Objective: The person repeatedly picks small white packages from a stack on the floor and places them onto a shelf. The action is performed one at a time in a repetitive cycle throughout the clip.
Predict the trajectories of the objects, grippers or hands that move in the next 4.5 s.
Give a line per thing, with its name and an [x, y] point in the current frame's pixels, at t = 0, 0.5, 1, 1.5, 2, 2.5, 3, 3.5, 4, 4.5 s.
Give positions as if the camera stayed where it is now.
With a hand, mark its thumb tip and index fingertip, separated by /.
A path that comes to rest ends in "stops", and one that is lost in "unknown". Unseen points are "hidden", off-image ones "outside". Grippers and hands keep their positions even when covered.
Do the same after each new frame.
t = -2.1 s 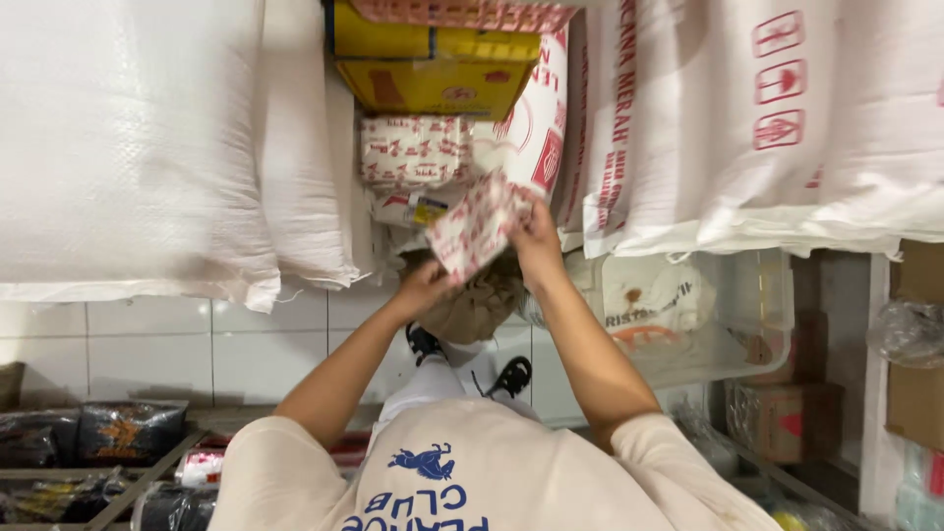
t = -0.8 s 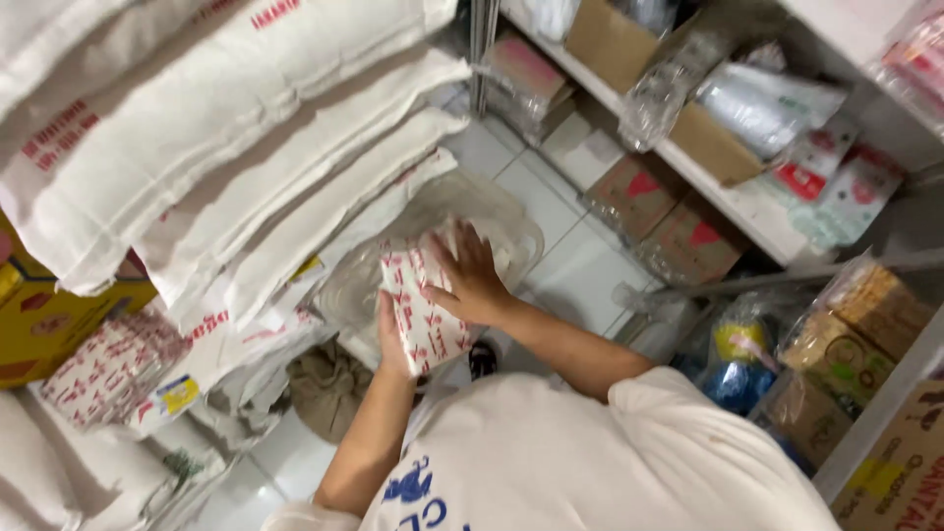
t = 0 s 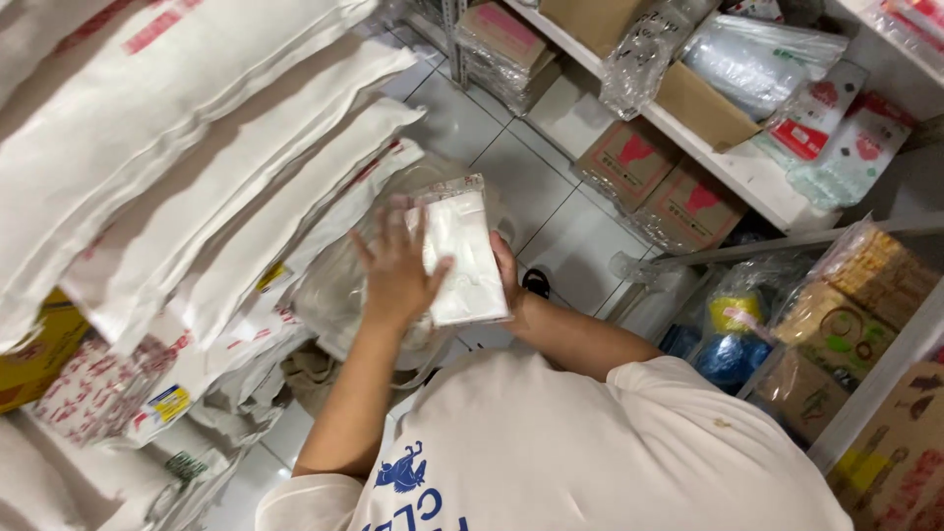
white package with red print: [460, 254] [605, 190] [635, 110] outside outside outside outside outside outside outside
left hand: [453, 257]/[418, 205] [667, 233]/[658, 169] [624, 124]/[618, 113] outside outside outside outside outside outside outside
right hand: [497, 227]/[431, 221] [648, 146]/[593, 155] [737, 62]/[721, 28] outside outside outside outside outside outside outside

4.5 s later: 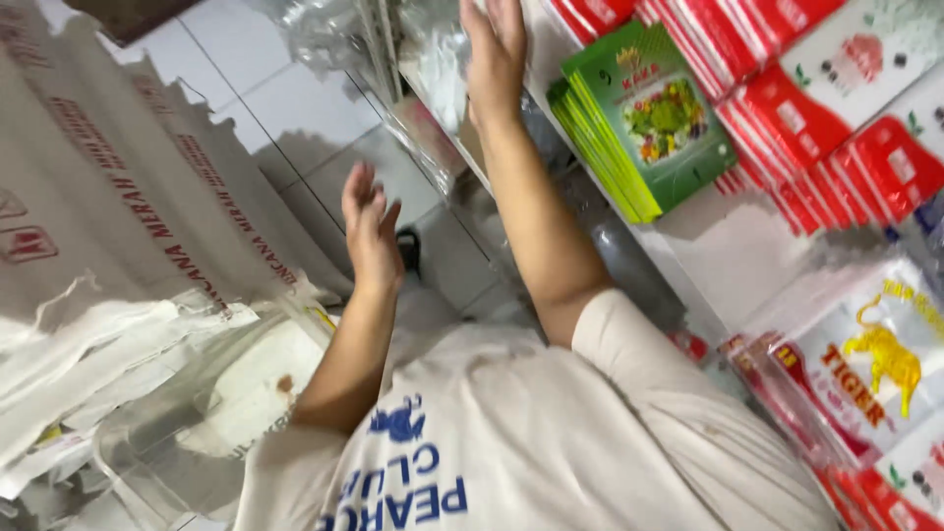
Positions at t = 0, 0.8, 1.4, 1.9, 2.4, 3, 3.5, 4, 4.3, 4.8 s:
left hand: [376, 204]/[357, 172] [218, 436]/[224, 404] outside/[148, 522] outside outside outside outside outside outside outside
right hand: [468, 25]/outside [385, 336]/[371, 318] [252, 494]/[228, 494] [245, 499]/[227, 509] outside outside outside outside [1, 498]/[7, 457] [14, 473]/[30, 461]

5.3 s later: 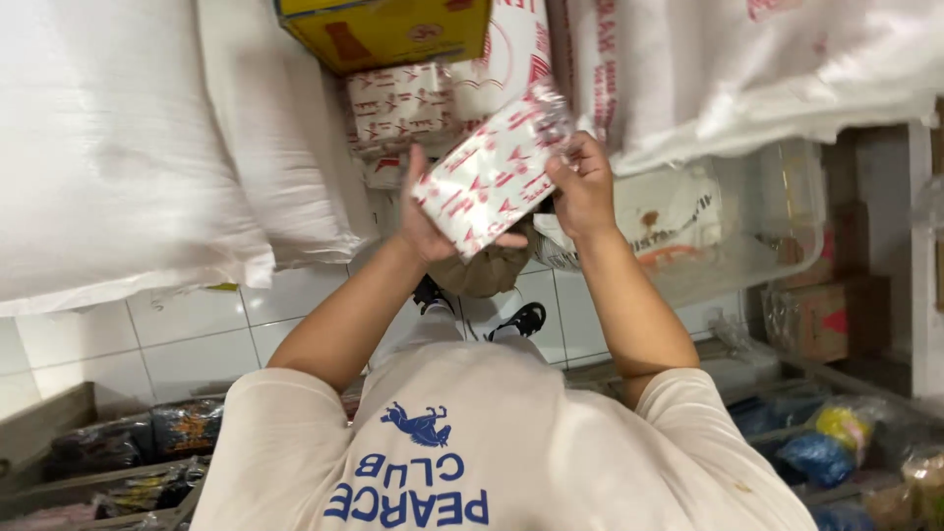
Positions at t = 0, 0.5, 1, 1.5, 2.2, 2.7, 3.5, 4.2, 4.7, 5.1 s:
white package with red print: [490, 171] [626, 208] [640, 229] [589, 150] [634, 176] [782, 199] [749, 177] [815, 204] [888, 206] [910, 143]
left hand: [408, 146]/[498, 143] [571, 195]/[627, 204] [662, 231]/[659, 186] [626, 242]/[669, 180] [649, 267]/[706, 202] [770, 276]/[821, 191] [795, 208]/[790, 204] [873, 198]/[874, 208] outside outside
right hand: [551, 157]/[559, 142] [553, 303]/[559, 249] [666, 249]/[672, 190] [663, 179]/[597, 112] [734, 219]/[679, 136] outside/[905, 163] [899, 221]/[899, 182] outside outside outside

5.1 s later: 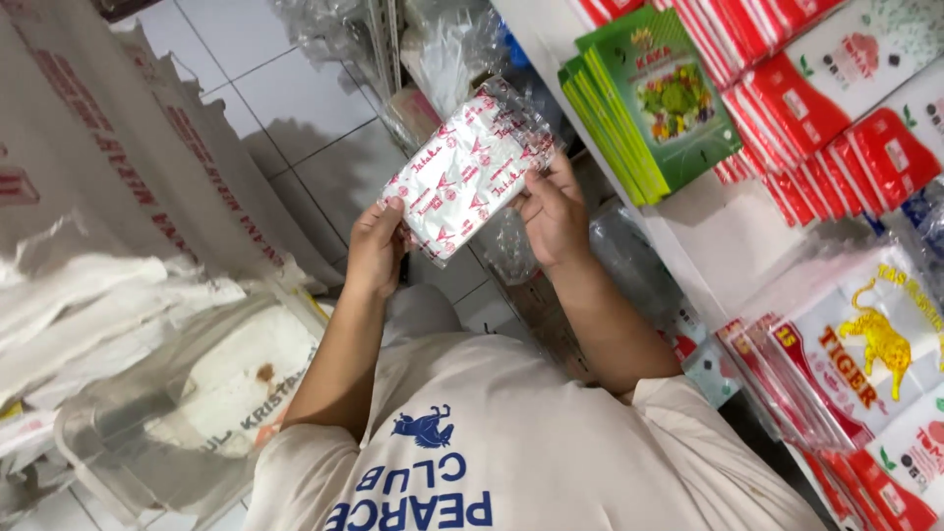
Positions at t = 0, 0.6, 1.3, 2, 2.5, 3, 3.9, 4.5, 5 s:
white package with red print: [468, 173] [553, 6] outside outside outside outside outside hidden hidden
left hand: [395, 197]/[408, 208] outside outside outside outside [402, 115]/[392, 94] [272, 338]/[280, 327] [143, 439]/[157, 431] [142, 443]/[146, 432]
right hand: [533, 172]/[529, 134] outside outside unknown

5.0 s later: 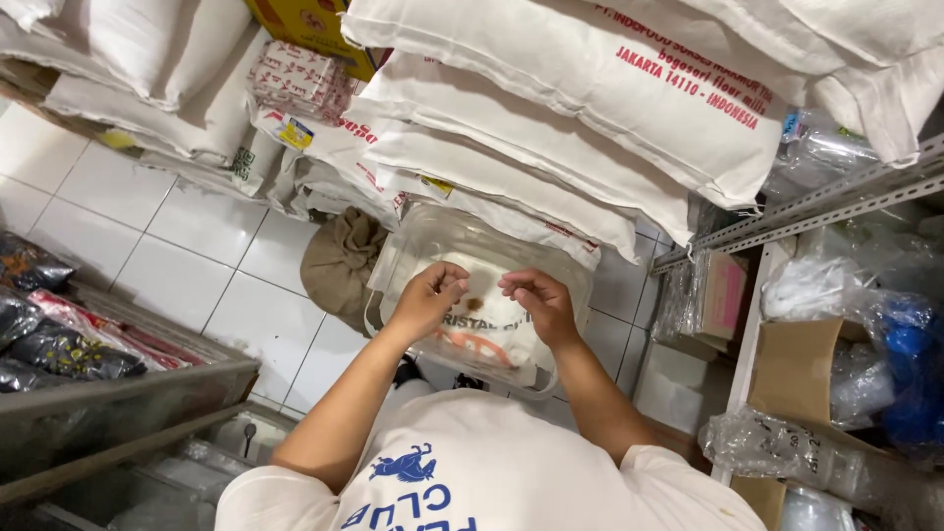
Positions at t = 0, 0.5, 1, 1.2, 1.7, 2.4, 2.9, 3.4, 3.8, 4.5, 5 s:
white package with red print: [299, 77] [299, 77] [299, 77] [299, 77] [271, 81] [271, 133] [238, 192] [439, 270] [547, 346] [449, 305] [554, 367]
left hand: [463, 285]/[465, 279] [431, 244]/[431, 240] [324, 216]/[325, 212] [307, 184]/[304, 176] [317, 139]/[286, 102] [310, 153]/[308, 137] [275, 172]/[350, 196] [419, 241]/[461, 250] [518, 385]/[551, 311] [488, 295]/[510, 236] [492, 369]/[529, 354]
right hand: [518, 292]/[508, 279] [512, 262]/[500, 254] [396, 228]/[388, 225] [369, 196]/[364, 192] [350, 139]/[376, 122] [349, 162]/[355, 161] [382, 203]/[391, 188] [415, 277]/[455, 227] [548, 335]/[547, 258] [492, 307]/[473, 261] [584, 380]/[575, 328]

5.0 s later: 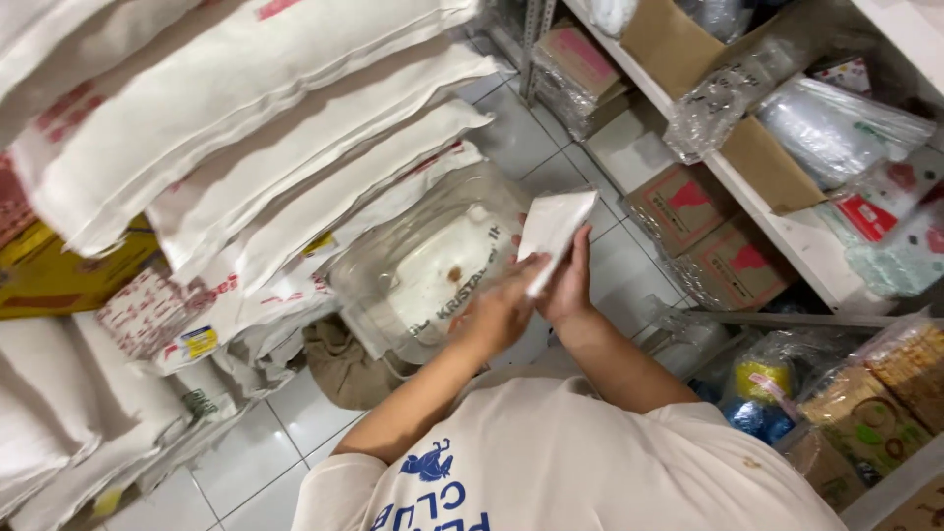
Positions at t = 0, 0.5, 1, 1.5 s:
white package with red print: [555, 240] [627, 175] [677, 124] [675, 21]
left hand: [537, 296]/[542, 258] [587, 201]/[593, 193] [625, 150]/[632, 150] [616, 38]/[618, 27]
right hand: [591, 226]/[546, 207] [707, 151]/[697, 131] [776, 95]/[758, 83] outside

